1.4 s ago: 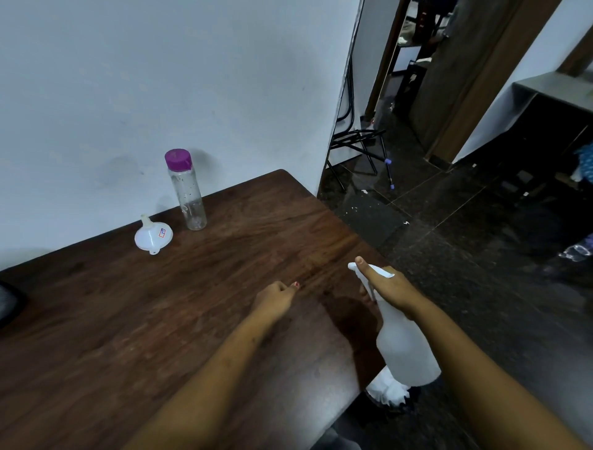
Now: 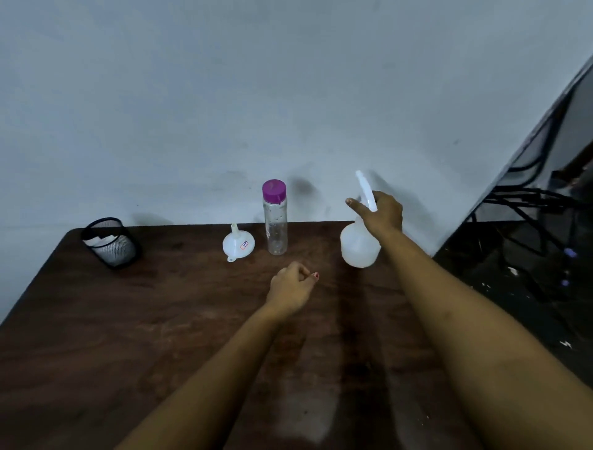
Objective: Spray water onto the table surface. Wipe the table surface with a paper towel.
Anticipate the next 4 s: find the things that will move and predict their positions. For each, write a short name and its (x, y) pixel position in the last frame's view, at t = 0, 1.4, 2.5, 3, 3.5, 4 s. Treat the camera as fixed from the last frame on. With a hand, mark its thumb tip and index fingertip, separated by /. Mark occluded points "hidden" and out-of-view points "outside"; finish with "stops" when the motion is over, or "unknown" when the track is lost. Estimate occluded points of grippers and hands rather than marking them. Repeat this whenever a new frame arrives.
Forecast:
white spray bottle: (360, 232) (345, 232) stops
white paper towel: (100, 242) (100, 242) (84, 224) (97, 231) (258, 290) (386, 363)
left hand: (316, 272)/(310, 276) (77, 270)/(78, 268) (63, 268)/(62, 265) (85, 239)/(96, 230) (249, 283)/(245, 271) (359, 338)/(364, 339)
right hand: (348, 197)/(359, 206) (103, 245)/(103, 243) (91, 214)/(88, 212) (107, 224)/(97, 215) (247, 275)/(251, 270) (396, 356)/(401, 342)

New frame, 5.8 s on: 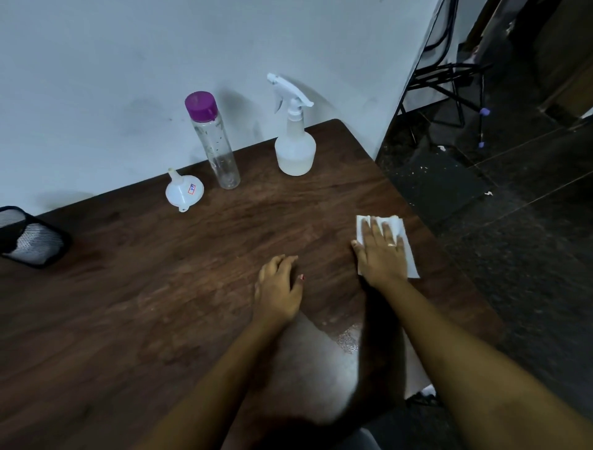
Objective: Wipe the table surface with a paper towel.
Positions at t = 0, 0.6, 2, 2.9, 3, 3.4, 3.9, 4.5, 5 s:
white paper towel: (387, 243) (356, 288) (420, 301) (331, 231) (281, 244) (268, 276) (352, 216) (197, 323) (232, 310)
left hand: (299, 273)/(294, 254) (294, 266)/(288, 248) (315, 269)/(312, 249) (221, 283)/(220, 263) (221, 278)/(218, 260) (240, 273)/(236, 253) (216, 287)/(209, 268) (155, 310)/(148, 292) (192, 305)/(186, 284)
right hand: (355, 241)/(366, 219) (334, 314)/(325, 288) (383, 300)/(395, 271) (300, 235)/(313, 213) (250, 260)/(260, 235) (252, 305)/(247, 275) (321, 216)/(343, 199) (181, 373)/(165, 347) (202, 350)/(200, 319)

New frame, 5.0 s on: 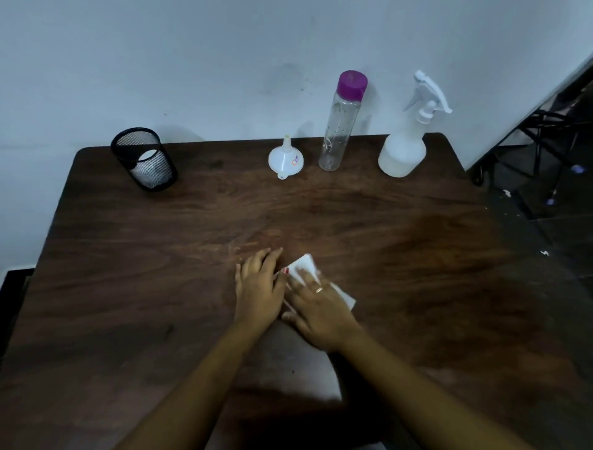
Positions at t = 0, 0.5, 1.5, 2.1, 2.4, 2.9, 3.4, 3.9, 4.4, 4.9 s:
white paper towel: (315, 283) (424, 281) (338, 213) (367, 292) (449, 312) (480, 319) (500, 332) outside (507, 446) (455, 413)
left hand: (283, 267)/(279, 246) (331, 271)/(330, 249) (254, 257)/(249, 238) (330, 257)/(327, 237) (381, 279)/(379, 261) (474, 310)/(484, 309) (519, 325)/(510, 317) (589, 424)/outside outside/(503, 443) (451, 411)/(450, 402)
right hand: (283, 311)/(281, 283) (395, 286)/(399, 260) (312, 221)/(327, 201) (357, 319)/(350, 288) (446, 323)/(437, 304) (491, 304)/(500, 285) (504, 331)/(504, 319) outside outside/(506, 447) (454, 425)/(456, 420)

